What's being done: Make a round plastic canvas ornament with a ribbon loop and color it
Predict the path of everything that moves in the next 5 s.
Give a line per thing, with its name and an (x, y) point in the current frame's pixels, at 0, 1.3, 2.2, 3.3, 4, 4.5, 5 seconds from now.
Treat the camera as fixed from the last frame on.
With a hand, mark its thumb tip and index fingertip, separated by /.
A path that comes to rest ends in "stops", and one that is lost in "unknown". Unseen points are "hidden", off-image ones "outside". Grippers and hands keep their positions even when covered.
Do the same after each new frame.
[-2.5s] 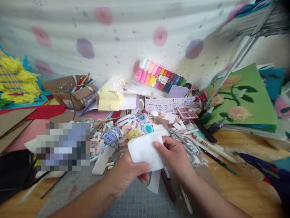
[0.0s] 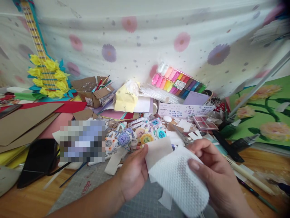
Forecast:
white textured square sheet: (177, 176) (160, 160) (163, 169) (165, 169) (166, 166) (161, 152) (159, 158)
left hand: (150, 145)/(161, 145) (158, 153)/(161, 147) (160, 155)/(166, 155) (165, 167)/(165, 169) (166, 171)/(167, 170) (161, 156)/(163, 148) (161, 154)/(158, 151)
right hand: (184, 157)/(188, 153) (168, 152)/(168, 144) (168, 154)/(169, 163) (172, 151)/(172, 154) (176, 149)/(169, 144) (175, 145)/(172, 151) (174, 151)/(172, 157)

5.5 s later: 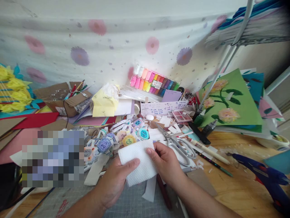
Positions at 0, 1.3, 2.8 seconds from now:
white textured square sheet: (139, 162) hidden (141, 127)
large silver scissors: (177, 145) (151, 155) (185, 140)
right hand: (147, 148)/(146, 156) (156, 171)/(146, 150) (195, 137)/(167, 137)

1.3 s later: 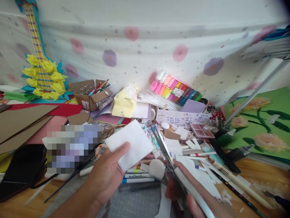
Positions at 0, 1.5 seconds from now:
large silver scissors: (174, 171) (246, 172)
right hand: (186, 196)/(168, 163) (244, 167)/(199, 156)

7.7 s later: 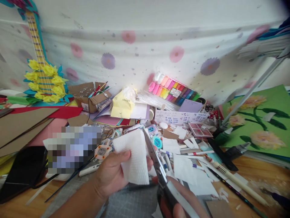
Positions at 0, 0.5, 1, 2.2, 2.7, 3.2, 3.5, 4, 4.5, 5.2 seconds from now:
white textured square sheet: (134, 156) (138, 180) (132, 191) (154, 166) (126, 146) (127, 148) (127, 148) (125, 148) stops
large silver scissors: hidden (197, 173) (194, 171) (193, 173) (181, 177) (171, 180) (164, 182) hidden hidden (163, 183)
left hand: (132, 151)/(143, 150) (136, 182)/(143, 176) (129, 185)/(134, 193) (156, 161)/(152, 146) (128, 142)/(127, 128) (132, 144)/(132, 134) (132, 143)/(131, 133) (131, 143)/(130, 130) (131, 144)/(131, 131) (128, 141)/(128, 129)

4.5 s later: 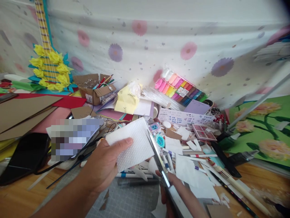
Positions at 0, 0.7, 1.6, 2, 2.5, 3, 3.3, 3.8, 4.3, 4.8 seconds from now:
white textured square sheet: (131, 144) (130, 142) (141, 157) (143, 160) (143, 158) (122, 134) (138, 145) (130, 137) (142, 146) (147, 157)
large silver scissors: hidden (166, 181) (170, 181) (173, 180) (176, 181) (180, 182) (183, 197) (204, 166) (205, 157) (202, 165)
left hand: (137, 139)/(137, 127) (134, 136)/(133, 124) (149, 148)/(143, 135) (151, 151)/(148, 147) (149, 152)/(148, 146) (128, 133)/(128, 124) (140, 142)/(145, 134) (134, 134)/(136, 123) (150, 146)/(146, 134) (154, 153)/(152, 144)

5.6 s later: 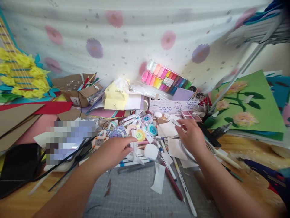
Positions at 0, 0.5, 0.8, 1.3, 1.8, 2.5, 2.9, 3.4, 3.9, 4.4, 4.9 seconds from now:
thin white ribbon strip: (135, 151) (134, 151) (133, 146) (146, 152) (142, 154) (144, 150) (151, 152) (149, 145) (152, 140) (160, 140) (167, 136)
left hand: (132, 148)/(137, 142) (128, 144)/(133, 146) (128, 145)/(131, 143) (144, 153)/(145, 154) (135, 151)/(137, 154) (131, 146)/(132, 150) (149, 155)/(150, 155) (142, 148)/(139, 160) (140, 144)/(139, 156) (147, 143)/(149, 143) (153, 155)/(153, 143)
right hand: (175, 126)/(174, 122) (150, 160)/(142, 150) (143, 163)/(143, 163) (150, 150)/(149, 154) (149, 154)/(144, 151) (152, 144)/(154, 149) (155, 145)/(158, 149) (161, 139)/(163, 143) (170, 132)/(171, 137) (172, 135)/(173, 136) (180, 130)/(181, 130)

